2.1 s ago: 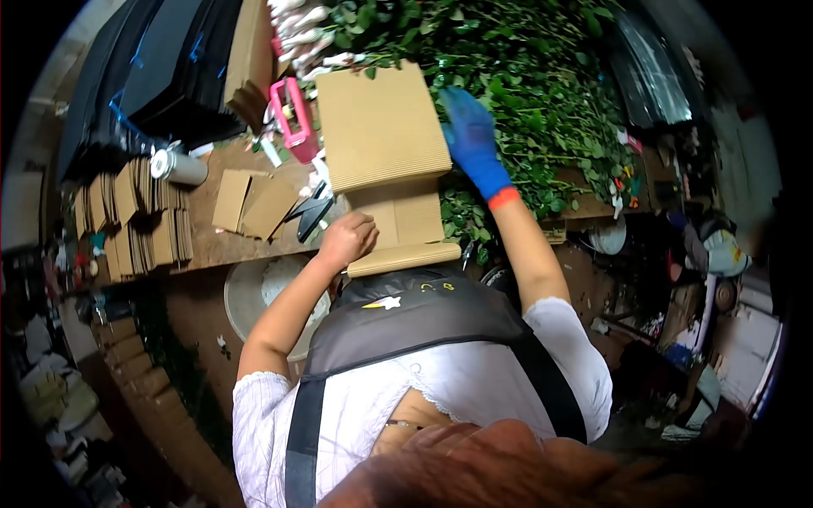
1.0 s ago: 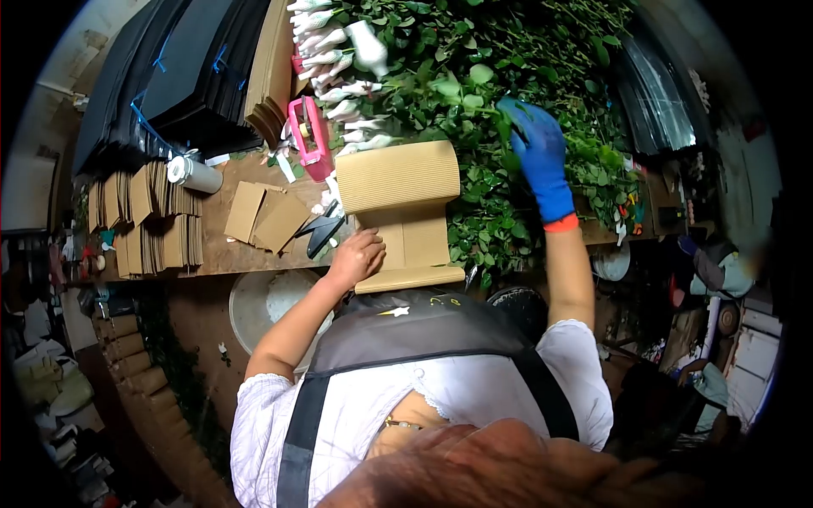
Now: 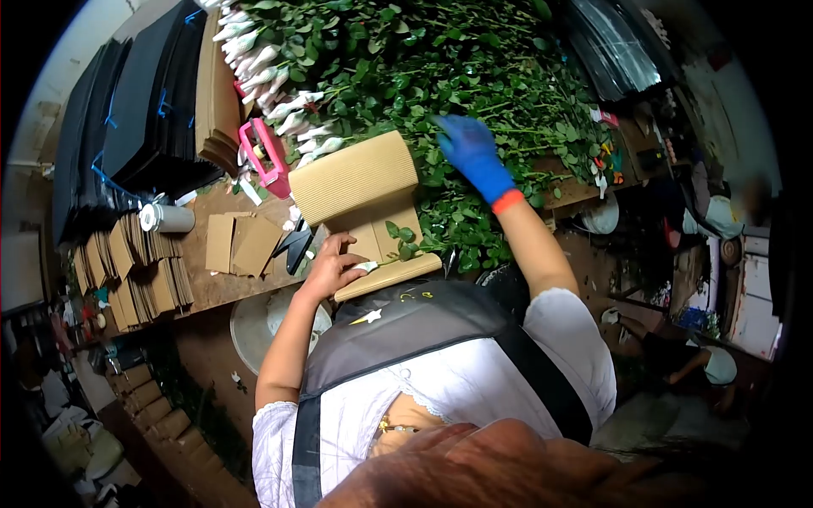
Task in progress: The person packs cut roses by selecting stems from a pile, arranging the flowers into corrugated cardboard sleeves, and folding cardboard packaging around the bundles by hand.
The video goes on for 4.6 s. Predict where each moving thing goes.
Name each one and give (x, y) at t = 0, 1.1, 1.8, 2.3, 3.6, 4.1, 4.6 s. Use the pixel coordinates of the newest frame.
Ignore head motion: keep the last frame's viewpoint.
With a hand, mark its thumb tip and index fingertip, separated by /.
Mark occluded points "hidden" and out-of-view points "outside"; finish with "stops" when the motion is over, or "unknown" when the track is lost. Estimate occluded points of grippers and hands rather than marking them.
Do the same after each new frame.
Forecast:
corrugated cardboard wrapping sheet: (363, 213) (364, 213) (360, 199) (356, 196) (354, 187) stops
long-stemmed rose: (432, 131) (440, 236) (444, 235) hidden hidden hidden hidden
long-stemmed rose: hidden (433, 146) (478, 72) (441, 223) (452, 231) hidden hidden
long-stemmed rose: hidden hidden hidden hidden (516, 98) (439, 213) (433, 220)
left hand: (364, 273)/(363, 260) (363, 271)/(365, 251) (364, 258)/(364, 253) (360, 262)/(345, 229) (361, 257)/(360, 244) (353, 248)/(339, 225) (359, 246)/(349, 227)
right hand: (439, 135)/(439, 125) (437, 161)/(436, 155) (498, 114)/(498, 97) (468, 211)/(453, 205) (553, 161)/(553, 147) (465, 212)/(456, 201) (453, 214)/(448, 202)

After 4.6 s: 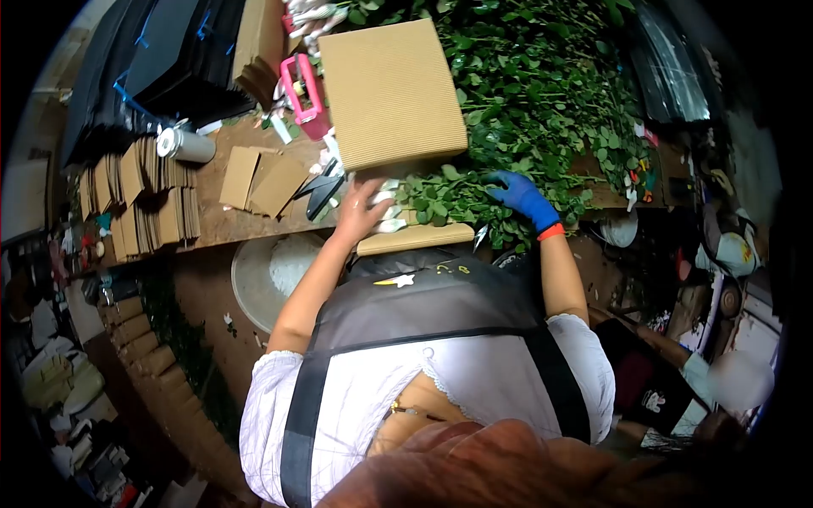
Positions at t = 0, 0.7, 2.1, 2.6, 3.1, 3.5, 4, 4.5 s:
long-stemmed pink rose: hidden (535, 117) hidden (419, 172) stops
handful of white mesh bud sleeves: hidden hidden (376, 191) (331, 193) (343, 191) (328, 211) (323, 198) (347, 215)
left hand: (391, 202)/(383, 180) (390, 203)/(384, 180) (379, 188)/(366, 178) (342, 192)/(337, 205) (353, 183)/(355, 193) (341, 206)/(333, 211) (328, 193)/(332, 201) (358, 208)/(355, 215)
right hand: (490, 189)/(486, 177) (573, 131)/(573, 125) (401, 178)/(417, 170) (399, 184)/(413, 169) (401, 184)/(414, 170) (402, 188)/(408, 169) (404, 193)/(413, 189) (395, 205)/(401, 198)

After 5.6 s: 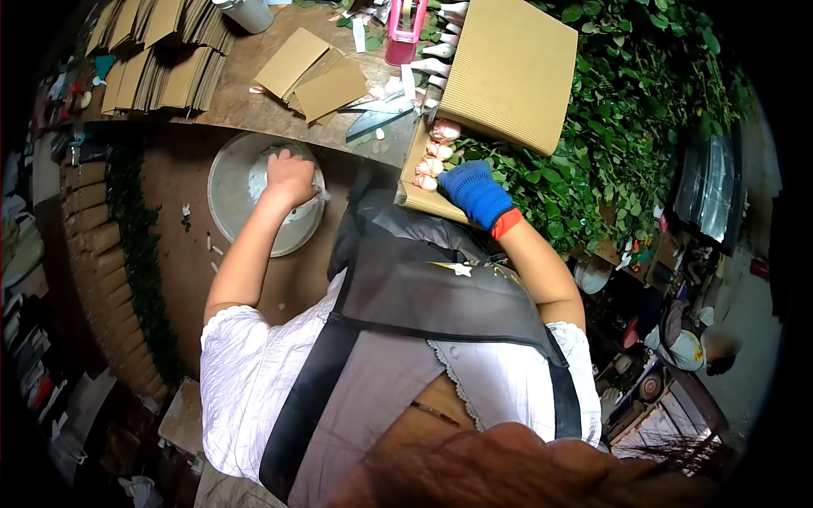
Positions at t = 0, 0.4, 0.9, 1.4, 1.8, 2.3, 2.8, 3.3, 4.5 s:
corrugated cardboard wrapping sheet: (489, 117) (489, 117) (489, 117) (489, 117) (489, 117) (489, 117) (489, 117) (504, 111) (514, 98)
long-stemmed pink rose: (531, 165) (531, 165) (531, 165) (531, 165) (531, 165) (514, 173) (515, 176) (689, 297) hidden
left hand: (315, 190)/(307, 176) (431, 187)/(420, 135) (434, 181)/(424, 139) (435, 177)/(425, 138) (438, 161)/(428, 150) (439, 156)/(426, 126) (437, 151)/(428, 131) stops
right hand: (450, 185)/(454, 188) (452, 189)/(456, 188) (448, 174)/(450, 175) (452, 160)/(458, 157) (454, 165)/(460, 155) (457, 160)/(463, 150) (454, 150)/(467, 137) (704, 353)/(716, 331) (617, 139)/(626, 135)

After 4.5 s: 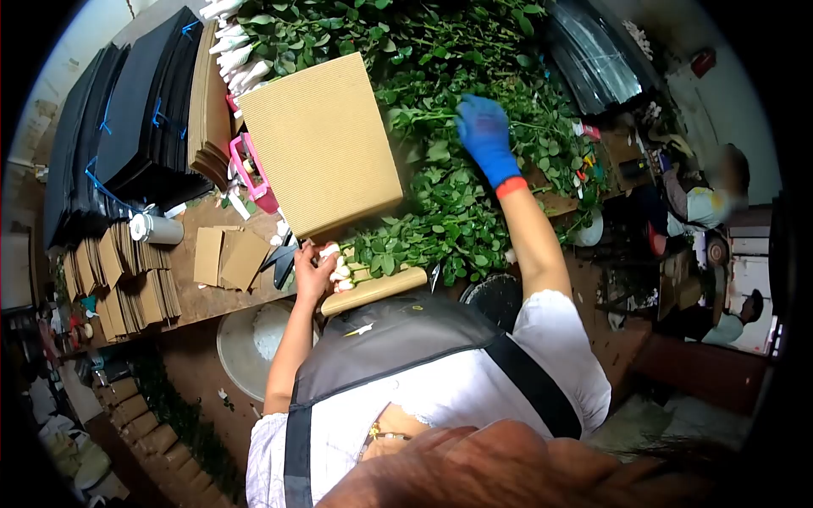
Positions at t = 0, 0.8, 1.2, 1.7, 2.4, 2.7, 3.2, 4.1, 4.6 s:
corrugated cardboard wrapping sheet: (334, 184) (344, 201) (342, 199) (341, 207) (338, 202) (340, 200) (325, 205) (360, 271) (349, 272)
long-stemmed rose: (457, 118) (512, 176) (536, 246) (487, 222) (404, 226) (407, 230) (407, 232) hidden hidden
white mesh bud sleeve: hidden (439, 215) (462, 396) (409, 418) (409, 418) (409, 418) (409, 418) (409, 418) hidden
left hand: (335, 254)/(324, 246) (335, 256)/(326, 244) (338, 255)/(324, 247) (337, 256)/(325, 245) (337, 255)/(325, 245) (338, 254)/(324, 249) (337, 255)/(324, 248) (310, 269)/(304, 268) (359, 280)/(360, 242)
right hand: (455, 122)/(459, 111) (544, 174)/(544, 157) (490, 232)/(489, 183) (498, 206)/(494, 184) (409, 226)/(405, 215) (348, 245)/(336, 236) (352, 216)/(338, 202) (373, 269)/(362, 244) (369, 311)/(353, 289)

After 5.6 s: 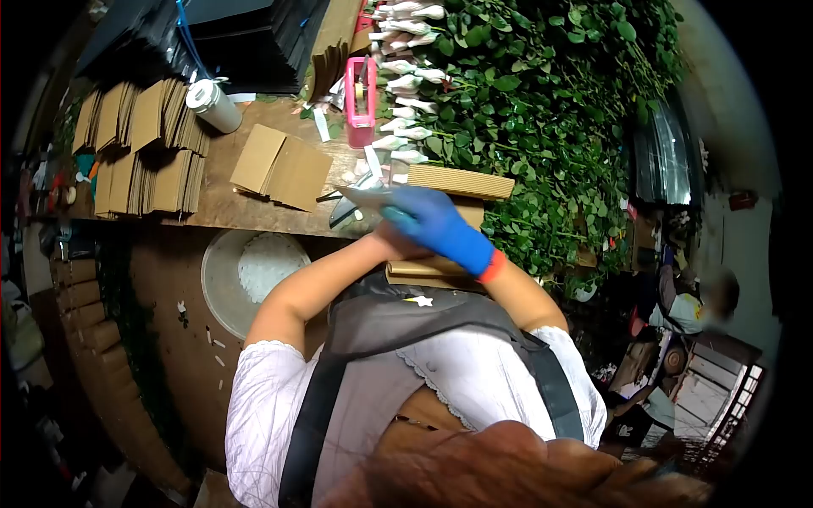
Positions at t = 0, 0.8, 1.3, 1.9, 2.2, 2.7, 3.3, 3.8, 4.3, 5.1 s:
small cardboard divider: (368, 198) (434, 233) (434, 229) (434, 226) (433, 224) (432, 224) (430, 222) (429, 217) stops
long-stemmed rose: hidden hidden (537, 148) (503, 260) (499, 252) (498, 251) (493, 257) hidden hidden hidden
long-stemmed rose: hidden hidden hidden hidden (533, 135) (558, 140) (500, 242) stops
left hand: (432, 250)/(443, 226) (422, 238)/(425, 231) (422, 240)/(427, 231) (422, 258)/(428, 231) (423, 258)/(423, 236) (422, 258)/(426, 242) (423, 261)/(430, 231) stops
right hand: (386, 216)/(383, 199) (441, 235)/(446, 234) (546, 148)/(549, 129) (515, 264)/(509, 254) (537, 143)/(537, 134) (581, 155)/(579, 138) (536, 233)/(530, 223) (525, 144)/(520, 139) (551, 120)/(548, 112) (509, 208)/(506, 201)

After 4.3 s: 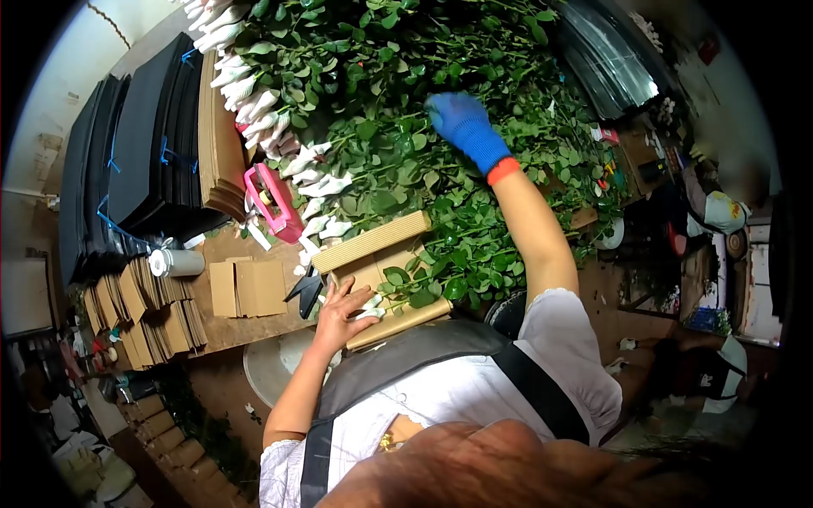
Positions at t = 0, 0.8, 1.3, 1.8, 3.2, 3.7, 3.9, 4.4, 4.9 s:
long-stemmed rose: hidden hidden (431, 194) (423, 217) (447, 286) hidden hidden hidden hidden
long-stemmed rose: hidden hidden hidden hidden (458, 267) (444, 272) (446, 271) (445, 270) (441, 266)
small bunch of leafy roses: hidden hidden hidden hidden hidden hidden hidden (416, 163) (414, 129)
right hand: (435, 116)/(431, 109) (454, 224)/(451, 217) (442, 198)/(439, 191) (447, 206)/(429, 197) (466, 266)/(459, 261) (462, 267)/(454, 259) (468, 205)/(463, 193) (426, 168)/(420, 160) (434, 122)/(422, 106)

